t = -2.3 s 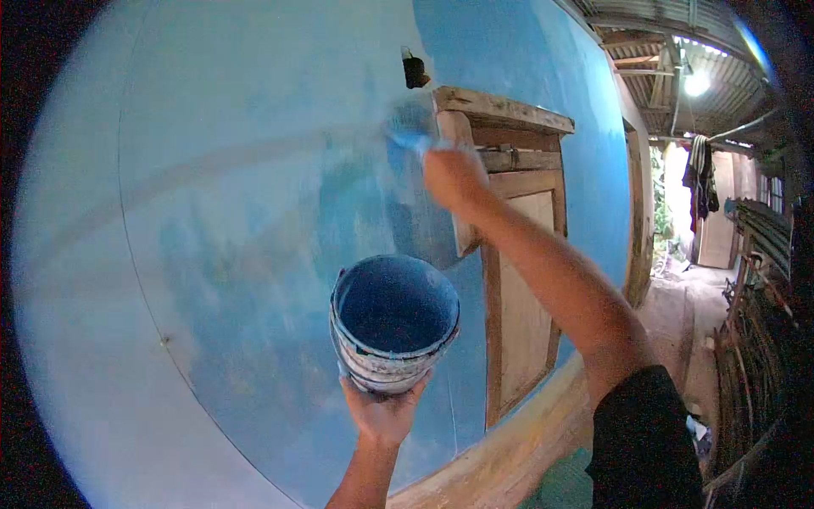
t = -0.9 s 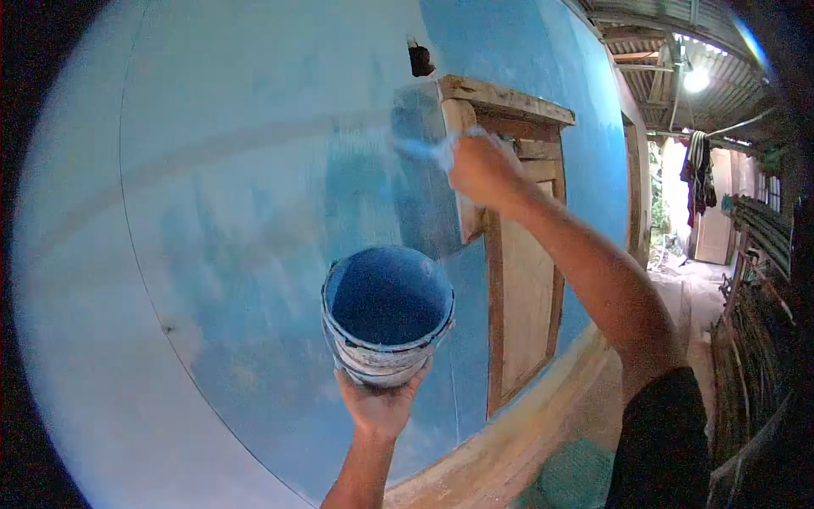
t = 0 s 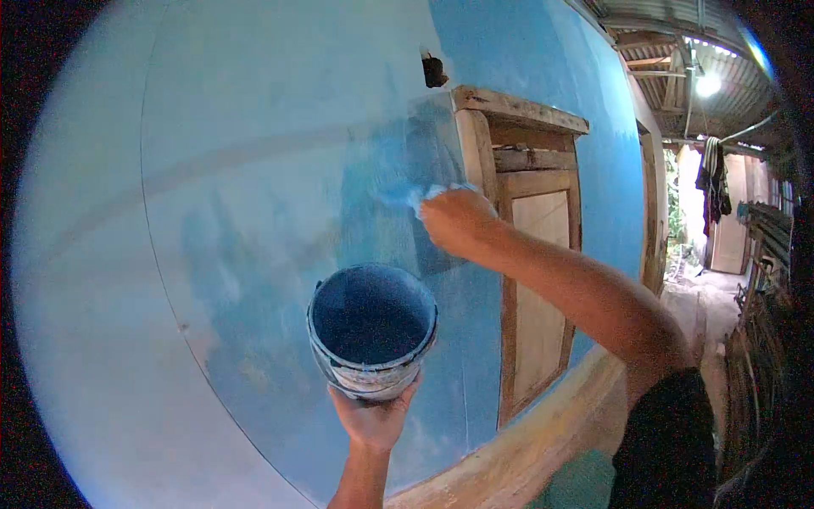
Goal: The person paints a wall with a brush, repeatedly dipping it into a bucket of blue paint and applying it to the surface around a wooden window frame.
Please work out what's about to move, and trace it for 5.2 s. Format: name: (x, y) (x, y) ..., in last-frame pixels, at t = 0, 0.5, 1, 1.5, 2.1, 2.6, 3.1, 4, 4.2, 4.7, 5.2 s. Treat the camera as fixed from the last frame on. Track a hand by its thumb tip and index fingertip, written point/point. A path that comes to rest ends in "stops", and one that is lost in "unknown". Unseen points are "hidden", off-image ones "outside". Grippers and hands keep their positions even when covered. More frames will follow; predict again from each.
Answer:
small paint bucket: (373, 331) (339, 346) (300, 364) (277, 370) (275, 367) (274, 373) (275, 392) (258, 384) (261, 383) (322, 410) (381, 434)
blue paint-covered brush: (407, 199) (364, 203) (312, 157) (318, 137) (339, 229) (342, 239) (330, 238) (281, 234) (281, 200) (298, 343) (352, 457)
left hand: (330, 373)/(368, 345) (305, 396)/(332, 362) (252, 412)/(293, 380) (237, 409)/(273, 384) (233, 400)/(266, 376) (232, 405)/(269, 383) (237, 421)/(268, 400) (223, 412)/(254, 394) (223, 410)/(256, 393) (283, 427)/(312, 413) (334, 435)/(364, 423)
right hand: (434, 212)/(436, 211) (384, 229)/(381, 222) (334, 185)/(341, 184) (344, 167)/(350, 165) (362, 265)/(366, 262) (368, 264)/(373, 263) (349, 261)/(357, 261) (303, 252)/(310, 250) (299, 226)/(308, 222) (332, 370)/(336, 346) (381, 472)/(389, 462)

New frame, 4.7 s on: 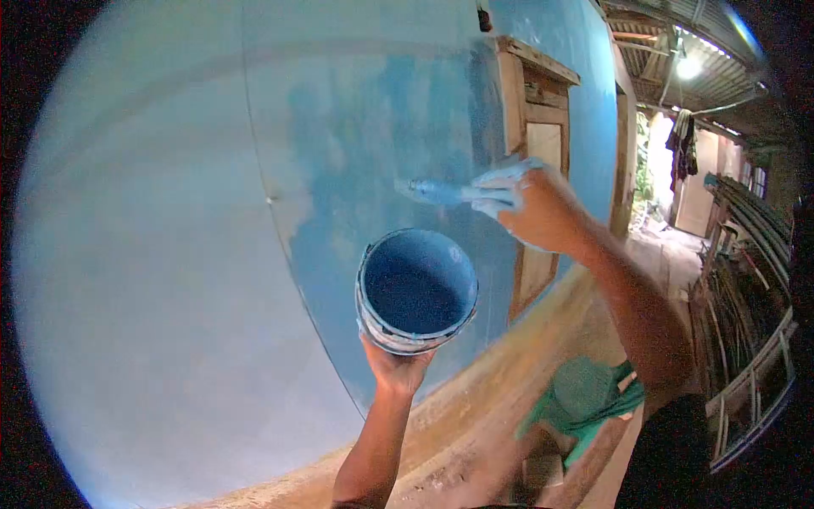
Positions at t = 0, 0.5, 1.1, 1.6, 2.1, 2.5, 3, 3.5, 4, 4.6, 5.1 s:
small paint bucket: (415, 290) (456, 316) (425, 341) (422, 327) (420, 309) (420, 306) (370, 290) (316, 266) (306, 280) (311, 299) (302, 306)
blue paint-covered brush: (448, 193) (484, 307) (444, 340) (444, 299) (474, 274) (476, 266) (435, 239) (349, 62) (317, 98) (318, 106) (346, 145)
left hand: (372, 319)/(401, 298) (409, 327)/(437, 309) (377, 356)/(408, 331) (372, 348)/(399, 324) (400, 355)/(402, 327) (404, 360)/(408, 317) (333, 346)/(363, 307) (280, 317)/(308, 284) (263, 329)/(300, 300) (265, 340)/(302, 316) (260, 348)/(295, 322)
right hand: (490, 209)/(486, 192) (517, 310)/(521, 300) (465, 348)/(464, 345) (486, 303)/(483, 291) (525, 285)/(516, 264) (530, 273)/(520, 250) (498, 256)/(484, 231) (385, 86)/(385, 76) (349, 110)/(353, 113) (353, 138)/(359, 137) (379, 175)/(385, 175)

